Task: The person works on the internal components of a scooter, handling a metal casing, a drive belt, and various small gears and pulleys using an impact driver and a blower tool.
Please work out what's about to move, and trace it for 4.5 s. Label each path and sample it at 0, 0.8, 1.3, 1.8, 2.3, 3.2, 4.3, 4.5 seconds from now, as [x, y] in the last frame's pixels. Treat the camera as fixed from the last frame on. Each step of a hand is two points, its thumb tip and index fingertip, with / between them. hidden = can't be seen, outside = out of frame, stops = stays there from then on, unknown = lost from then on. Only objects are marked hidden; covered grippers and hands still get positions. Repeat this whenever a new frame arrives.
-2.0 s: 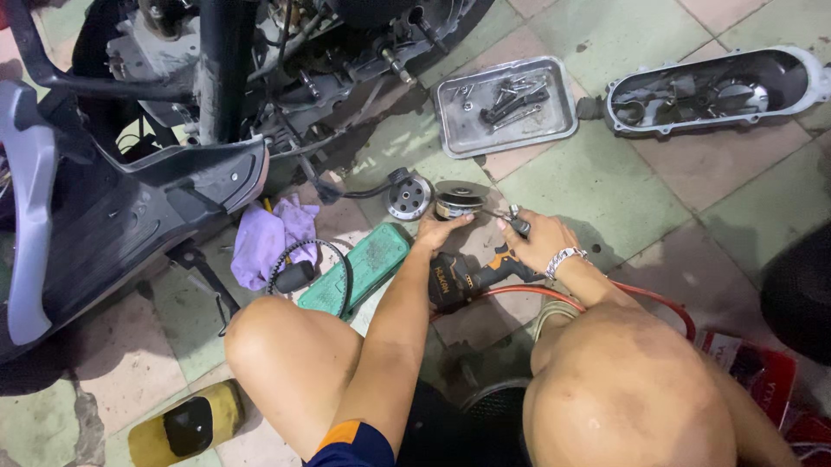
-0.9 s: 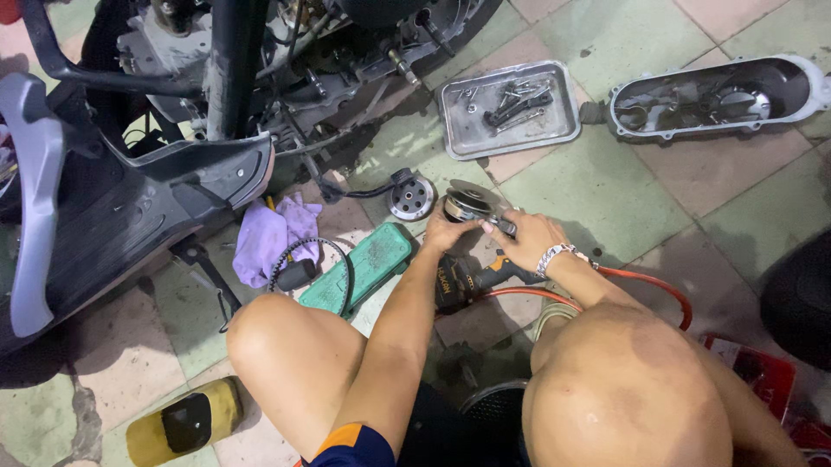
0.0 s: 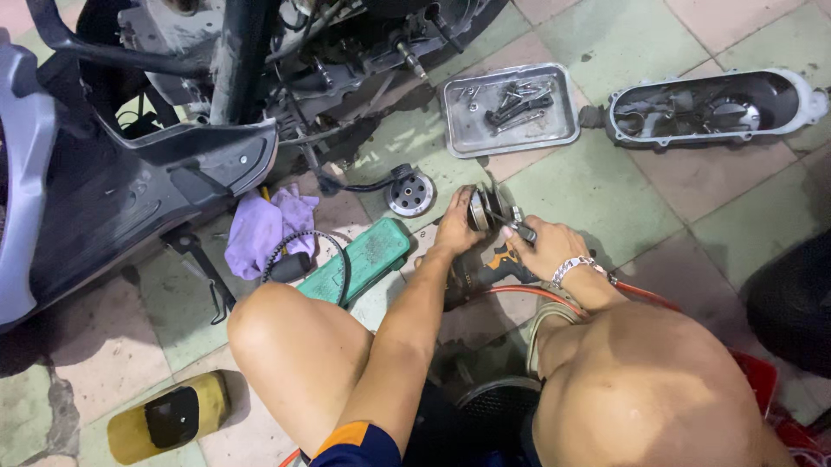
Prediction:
air blow gun: [523, 232] [390, 380] outside outside outside outside outside outside
orange air hose: [643, 293] outside outside outside outside outside outside outside
left hand: [487, 236]/[471, 185] [413, 265]/[372, 260] outside unknown
right hand: [504, 232]/[524, 229] [375, 251]/[370, 228] outside outside outside outside outside outside

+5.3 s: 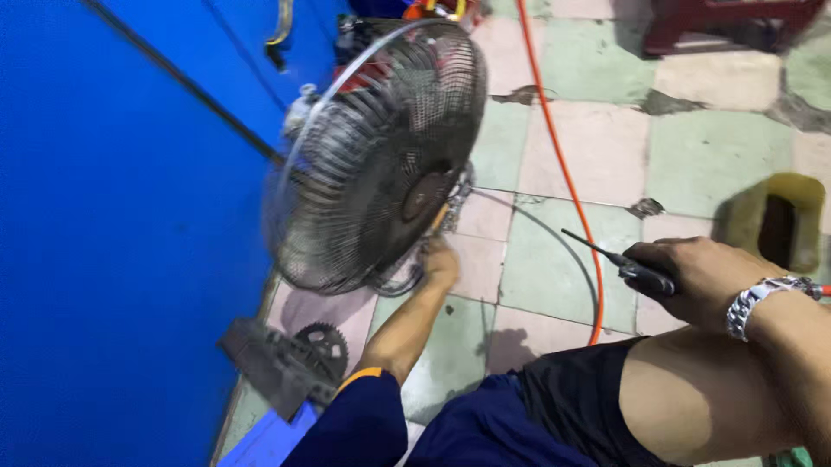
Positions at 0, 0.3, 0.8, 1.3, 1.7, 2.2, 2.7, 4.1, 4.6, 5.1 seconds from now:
air blow gun: [643, 274] [723, 281] outside hidden outside outside outside outside outside outside
orange air hose: [571, 188] [610, 203] [697, 219] outside outside outside outside outside outside outside
metal floor fan: [379, 162] [378, 177] [364, 184] hidden hidden hidden hidden hidden hidden hidden
left hand: [454, 260]/[439, 237] [436, 262]/[433, 252] [561, 271]/[550, 255] outside outside outside outside outside outside outside
right hand: [641, 286]/[627, 270] [718, 295]/[710, 270] outside unknown

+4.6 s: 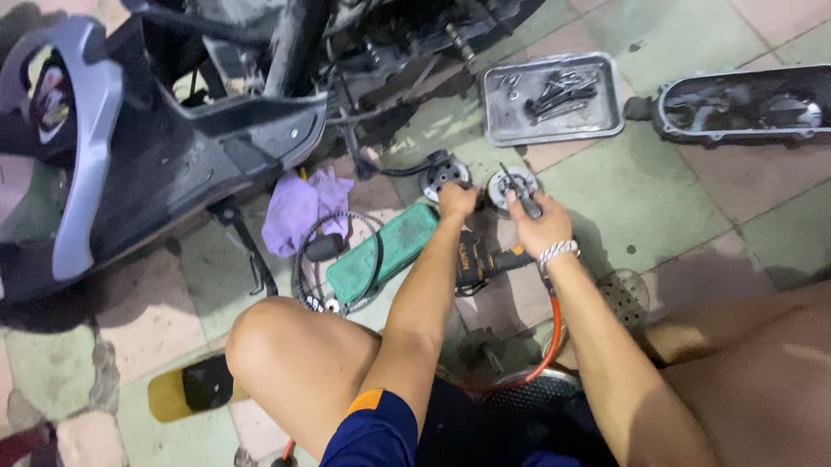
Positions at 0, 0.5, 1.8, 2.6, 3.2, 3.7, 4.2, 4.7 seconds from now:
round clutch bell with holes: [445, 179] [454, 166] [448, 170] [453, 170] [470, 171] [455, 167] [476, 169] [452, 178]
air blow gun: [527, 201] [519, 208] [518, 202] [525, 193] [517, 198] [541, 193] [792, 102] [786, 110]
orange air hose: [543, 363] [549, 343] [541, 355] [517, 342] [528, 356] [526, 356] [598, 286] [648, 273]
left hand: [479, 187]/[465, 192] [475, 176]/[429, 159] [419, 158]/[456, 159] [443, 167]/[454, 168] [475, 205]/[467, 143] [474, 192]/[444, 148] [491, 183]/[464, 146] [639, 164]/[622, 163]
right hand: [508, 196]/[531, 196] [502, 201]/[515, 205] [493, 204]/[501, 220] [497, 194]/[504, 211] [497, 201]/[505, 216] [527, 183]/[532, 195] [803, 56]/[812, 91] [791, 67]/[803, 101]

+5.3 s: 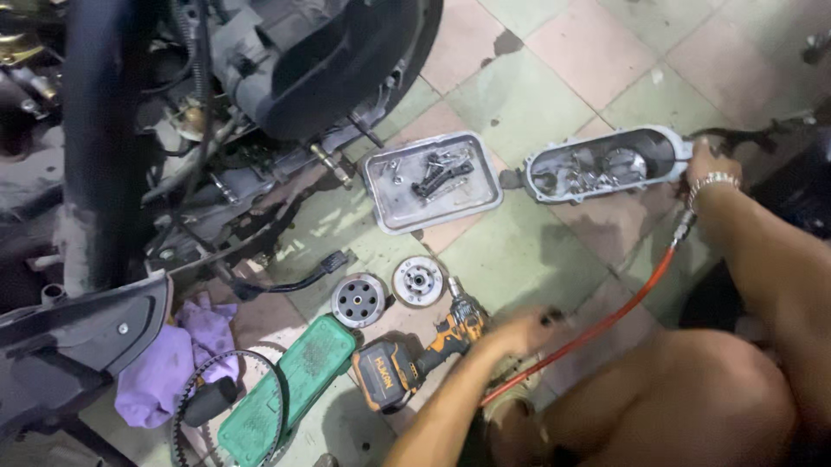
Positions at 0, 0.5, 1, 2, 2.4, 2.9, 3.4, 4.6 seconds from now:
air blow gun: [692, 175] [673, 192] [636, 185] [651, 199] [616, 262] [656, 291] [646, 262] [653, 295]
orange air hose: [591, 332] [610, 370] [621, 375] [595, 369] [556, 366] [582, 438] [558, 418] [630, 417]
long metal transmission casing: [604, 165] [604, 165] [604, 165] [604, 165] [590, 168] [580, 196] [554, 213] [537, 212]
left hand: [571, 327]/[557, 316] [580, 395]/[569, 390] [581, 408]/[571, 393] [561, 269]/[558, 275] [531, 198]/[508, 197] [534, 223]/[487, 198] [516, 244]/[468, 221] [508, 243]/[463, 216]
right hand: [703, 140]/[703, 167] [660, 165]/[652, 189] [617, 166]/[624, 199] [647, 174]/[656, 190] [630, 235]/[606, 255] [667, 248]/[640, 267] [663, 215]/[634, 243] [653, 241]/[633, 283]

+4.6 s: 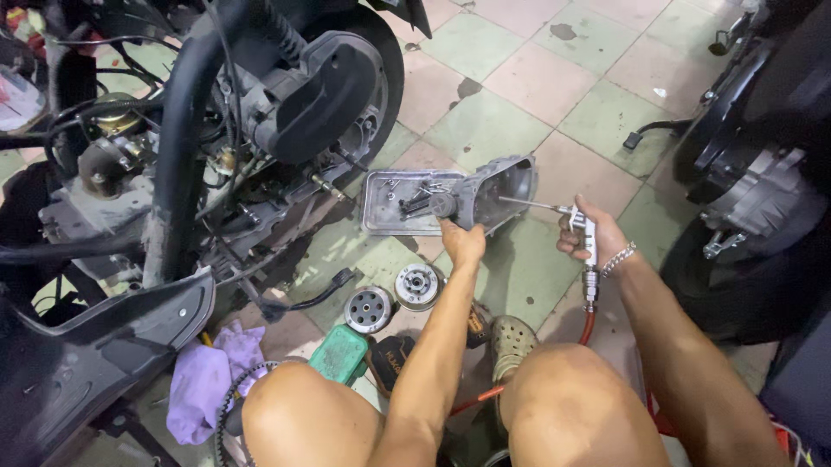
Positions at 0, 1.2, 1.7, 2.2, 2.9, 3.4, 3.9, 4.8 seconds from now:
air blow gun: [584, 233] [550, 220] [560, 226] [562, 227] [565, 287] [543, 251] [354, 252] outside
orange air hose: [587, 331] [573, 322] [591, 326] [563, 324] [516, 348] [483, 342] [264, 448] outside
long metal transmission casing: [493, 192] [495, 192] [498, 193] [497, 195] [543, 217] [531, 236] stops
left hand: [478, 222]/[442, 208] [480, 222]/[445, 207] [480, 224]/[442, 208] [479, 226]/[443, 210] [514, 260]/[506, 254] [512, 243]/[516, 261] [347, 384]/[342, 383] outside
right hand: [575, 194]/[568, 228] [543, 184]/[538, 220] [542, 206]/[550, 238] [562, 196]/[554, 218] [578, 252]/[556, 263] [545, 213]/[531, 228] [375, 255]/[389, 271] outside

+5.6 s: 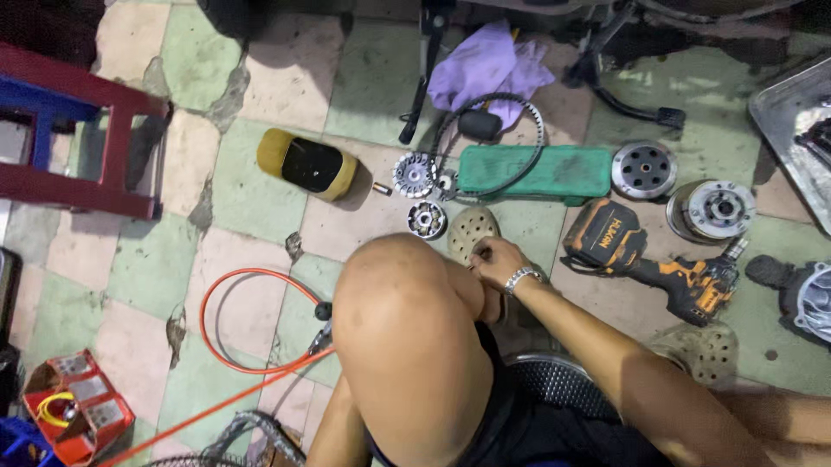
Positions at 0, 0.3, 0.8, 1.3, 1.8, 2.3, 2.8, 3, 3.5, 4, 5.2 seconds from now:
metal clutch pulley assembly: [713, 210] [713, 210] [713, 210] [736, 214] [717, 206] [712, 223] [711, 194] [705, 192] [759, 166] outside outside
round clutch bell with holes: [644, 170] [644, 170] [644, 170] [671, 179] [699, 181] [719, 206] [692, 200] [688, 199] [739, 191] outside outside
black toothed drive belt: [488, 145] [488, 145] [549, 142] [593, 143] stops
left hand: [420, 278]/[410, 264] [447, 209]/[437, 206] [490, 182]/[484, 178] [677, 197]/[699, 139] [730, 204]/[765, 130] [738, 228]/[809, 174] [735, 209]/[725, 152] [743, 189]/[712, 167] [804, 194]/[800, 140] outside outside
right hand: [474, 260]/[478, 256] [522, 268]/[527, 262] [673, 282]/[665, 266] [719, 237]/[802, 187] [746, 225]/[793, 190] [792, 206]/[764, 204] [773, 197]/[766, 199] [748, 197]/[759, 201] outside/[810, 173] outside outside

